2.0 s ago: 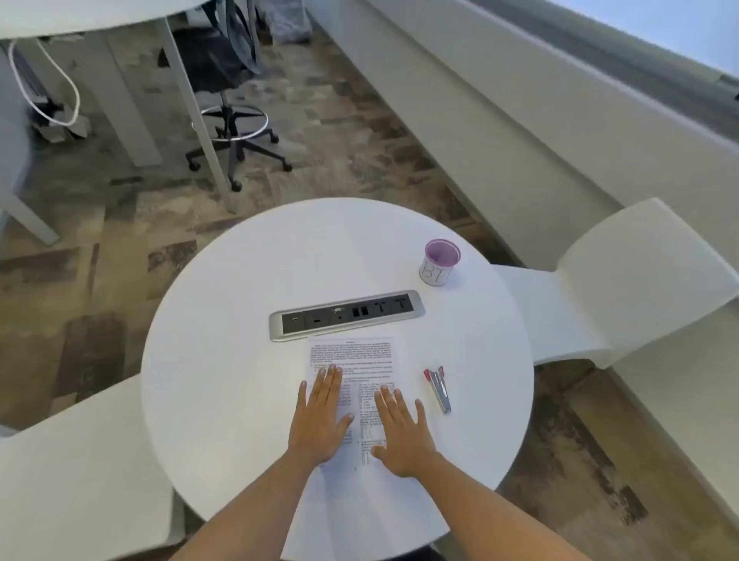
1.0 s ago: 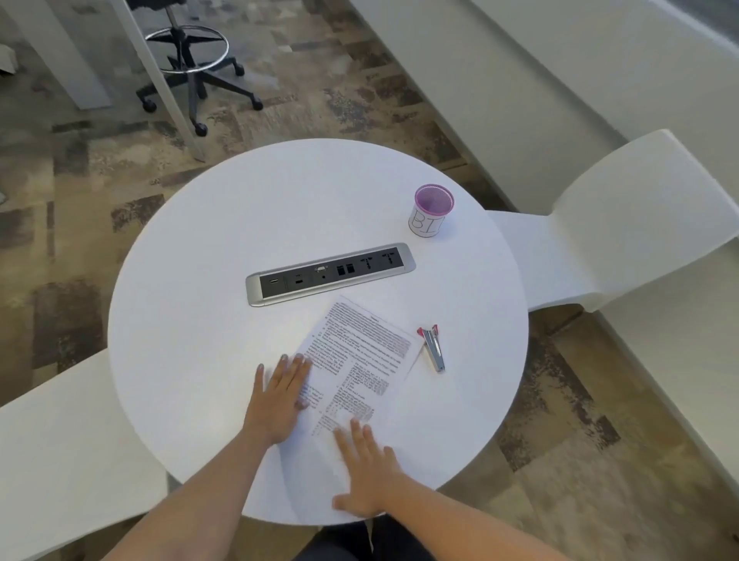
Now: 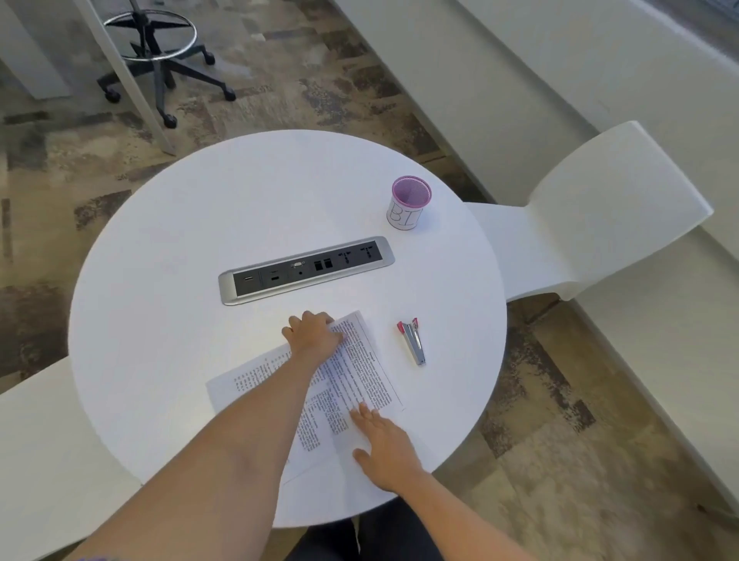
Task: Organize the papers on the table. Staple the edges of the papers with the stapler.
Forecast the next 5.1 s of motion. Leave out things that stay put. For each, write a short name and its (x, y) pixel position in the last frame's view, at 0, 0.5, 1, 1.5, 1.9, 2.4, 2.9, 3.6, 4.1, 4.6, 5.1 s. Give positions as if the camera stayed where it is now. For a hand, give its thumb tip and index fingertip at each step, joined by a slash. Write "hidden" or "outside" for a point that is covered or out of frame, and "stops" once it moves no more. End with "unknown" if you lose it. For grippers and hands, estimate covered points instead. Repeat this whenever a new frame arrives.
printed white paper sheets: (306, 396) (320, 396) (332, 398) (321, 396) (310, 393) stops
small silver and pink stapler: (413, 342) (413, 342) (413, 342) (413, 342) (413, 342) (414, 338) (421, 342) (425, 387) (418, 397) (417, 399) (408, 394)
left hand: (347, 333)/(329, 322) (368, 325)/(360, 343) (380, 330)/(374, 345) (375, 337)/(367, 319) (382, 403)/(372, 367) (382, 413)/(387, 375) (382, 418)/(385, 378) (377, 420)/(385, 378) (381, 416)/(387, 375) (391, 420)/(382, 372) (396, 412)/(386, 364)
right hand: (354, 445)/(354, 404) (391, 342)/(393, 331) (385, 341)/(378, 349) (386, 350)/(383, 347) (392, 383)/(396, 391) (410, 355)/(415, 328) (411, 345)/(427, 321) (413, 383)/(444, 385) (413, 403)/(418, 393) (409, 399)/(410, 400) (406, 404)/(405, 387)

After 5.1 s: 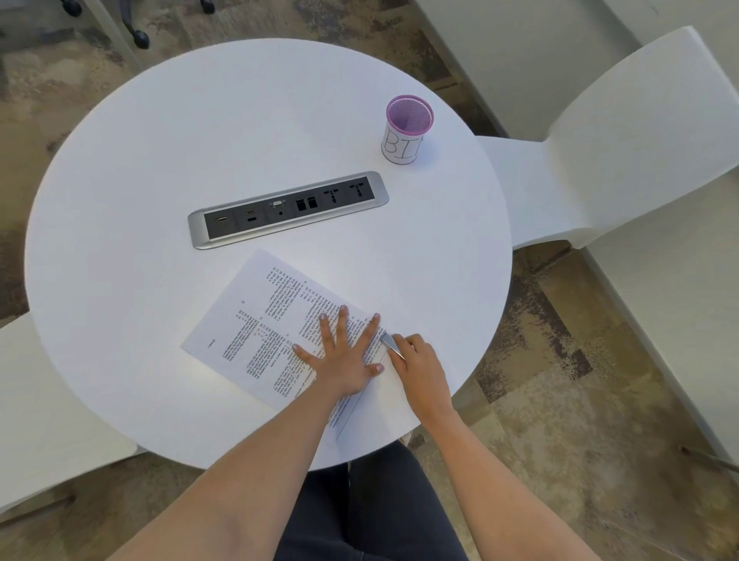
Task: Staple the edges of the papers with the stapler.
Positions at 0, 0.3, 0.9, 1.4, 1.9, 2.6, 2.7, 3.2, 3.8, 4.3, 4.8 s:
small silver and pink stapler: (395, 348) (393, 346) (398, 336) (388, 339) (386, 348) (392, 343) (392, 341) (408, 336) (397, 342) (403, 341) (406, 362)
left hand: (385, 364)/(374, 315) (384, 365)/(374, 315) (385, 367)/(375, 316) (385, 367)/(375, 317) (385, 367)/(376, 318) (385, 368)/(377, 318) (385, 368)/(377, 318) (384, 370)/(376, 318) (385, 370)/(377, 319) (384, 364)/(378, 322) (381, 370)/(381, 337)
right hand: (395, 356)/(395, 339) (400, 377)/(393, 350) (392, 329)/(388, 326) (391, 353)/(386, 335) (388, 360)/(384, 339) (386, 339)/(383, 338) (386, 334)/(382, 338) (405, 323)/(403, 352) (388, 332)/(384, 341) (396, 339)/(395, 333) (403, 360)/(402, 337)

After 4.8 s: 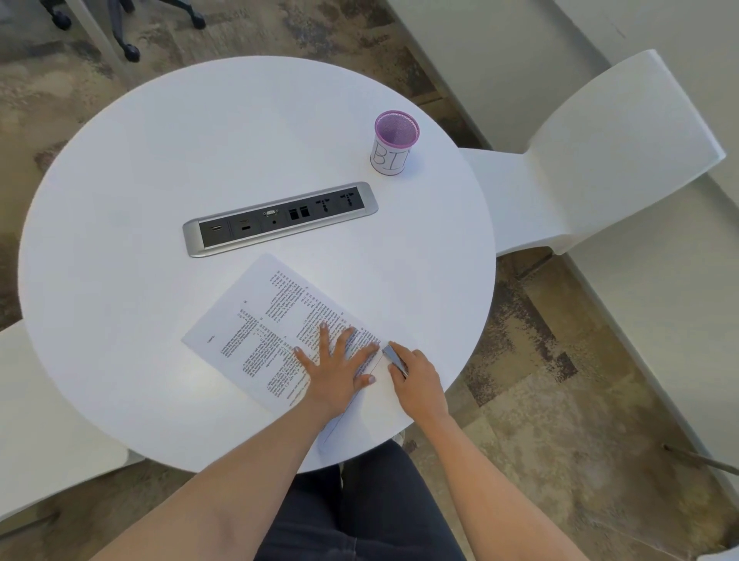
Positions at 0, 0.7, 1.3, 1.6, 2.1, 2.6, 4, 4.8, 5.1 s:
printed white paper sheets: (286, 345) (347, 300) (395, 333) (406, 339) (408, 339) (407, 338) stops
small silver and pink stapler: (397, 362) (403, 378) (358, 407) (362, 396) (367, 381) (362, 383) (358, 383) (358, 369) (365, 384)
left hand: (373, 372)/(372, 340) (344, 373)/(382, 365) (340, 345)/(343, 301) (332, 352)/(326, 323) (338, 373)/(322, 331) (338, 380)/(341, 339) stops
right hand: (394, 362)/(392, 340) (399, 374)/(391, 355) (351, 407)/(360, 409) (349, 398)/(345, 389) (363, 383)/(364, 379) (364, 384)/(359, 373) (370, 390)/(360, 377) (353, 370)/(350, 365) (365, 384)/(357, 370)

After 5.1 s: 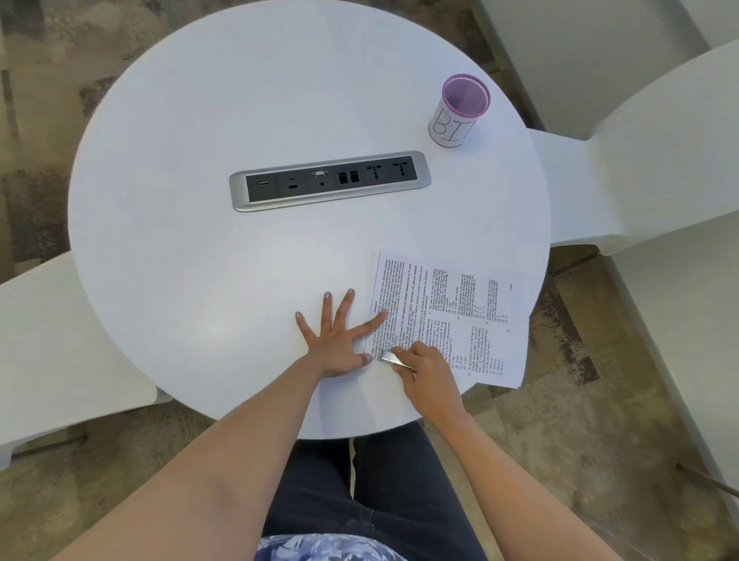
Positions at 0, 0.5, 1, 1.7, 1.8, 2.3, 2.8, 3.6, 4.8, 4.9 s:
printed white paper sheets: (448, 317) (449, 315) (450, 315) (450, 315) (449, 315) (449, 315) (449, 316) (452, 316) (442, 307) (429, 295)
small silver and pink stapler: (400, 362) (388, 360) (399, 356) (390, 360) (388, 352) (389, 359) (390, 358) (421, 350) (433, 334) (439, 332)
left hand: (374, 354)/(382, 310) (375, 353)/(383, 310) (374, 355)/(382, 310) (375, 353)/(382, 309) (377, 353)/(383, 311) (375, 354)/(382, 310) (376, 354)/(383, 309) (390, 351)/(360, 309) (397, 322)/(390, 330) (398, 306)/(384, 322)
right hand: (400, 363)/(392, 348) (400, 370)/(390, 355) (397, 357)/(390, 344) (391, 363)/(385, 355) (382, 352)/(381, 350) (399, 363)/(388, 351) (387, 361)/(383, 351) (415, 349)/(418, 333) (415, 331)/(421, 320) (418, 329)/(424, 312)

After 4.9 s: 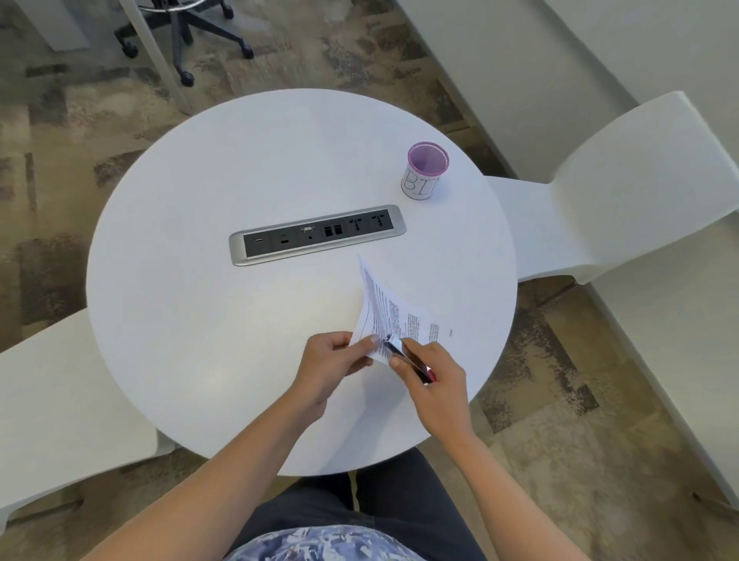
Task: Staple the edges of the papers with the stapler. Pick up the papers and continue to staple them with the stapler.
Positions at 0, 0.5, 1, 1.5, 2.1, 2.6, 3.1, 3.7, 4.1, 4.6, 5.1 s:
printed white paper sheets: (402, 329) (396, 307) (396, 297) (392, 297) (385, 286) (375, 269) (371, 209) (379, 165) (382, 141) (423, 147) (415, 181)
small silver and pink stapler: (410, 360) (422, 340) (428, 338) (433, 336) (432, 335) (423, 325) (433, 277) (450, 245) (467, 240) (500, 238) (498, 246)
left hand: (374, 339)/(365, 355) (375, 298)/(394, 313) (385, 292)/(403, 305) (388, 288)/(408, 305) (390, 287)/(408, 304) (393, 281)/(404, 292) (392, 219)/(414, 230) (397, 167)/(433, 171) (402, 153)/(424, 157) (407, 136)/(439, 144) (404, 132)/(433, 141)
right hand: (392, 358)/(395, 342) (405, 335)/(411, 307) (414, 335)/(422, 295) (420, 334)/(431, 292) (413, 329)/(425, 290) (399, 328)/(401, 294) (399, 276)/(417, 229) (418, 251)/(444, 181) (436, 231)/(460, 155) (458, 224)/(465, 167) (460, 235)/(515, 131)

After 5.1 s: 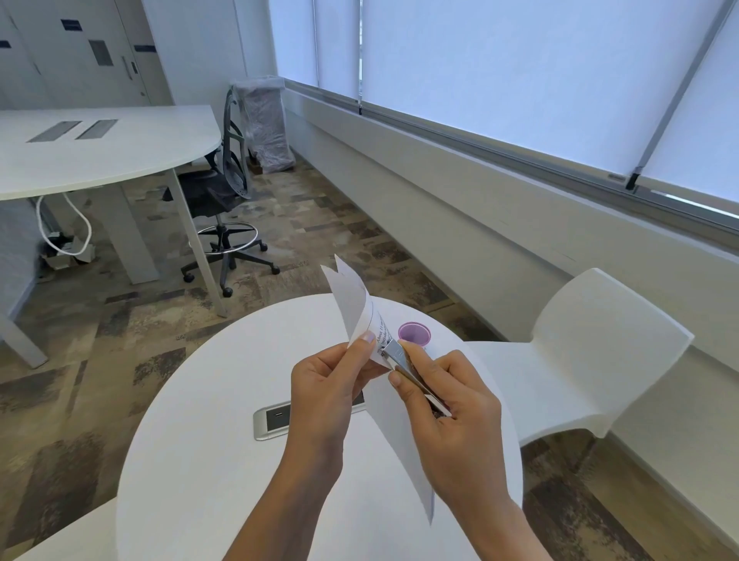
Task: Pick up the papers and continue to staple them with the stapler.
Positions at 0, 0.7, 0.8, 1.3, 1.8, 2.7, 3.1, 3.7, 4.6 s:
printed white paper sheets: (376, 353) (363, 340) (372, 345) (377, 335) (365, 329) (378, 349) (356, 344) (348, 338) (367, 380)
small silver and pink stapler: (416, 379) (416, 368) (421, 359) (421, 361) (429, 359) (419, 374) (419, 376) (416, 387) (418, 394)
left hand: (367, 332)/(383, 333) (373, 329)/(394, 333) (388, 335)/(410, 344) (367, 315)/(379, 310) (373, 314)/(392, 314) (361, 327)/(384, 326) (358, 331)/(376, 327) (363, 338)/(389, 338) (371, 354)/(380, 360)
right hand: (396, 375)/(411, 328) (399, 364)/(409, 324) (405, 351)/(406, 322) (399, 357)/(413, 314) (410, 356)/(429, 311) (396, 364)/(422, 317) (396, 373)/(413, 330) (396, 379)/(415, 337) (411, 375)/(407, 361)

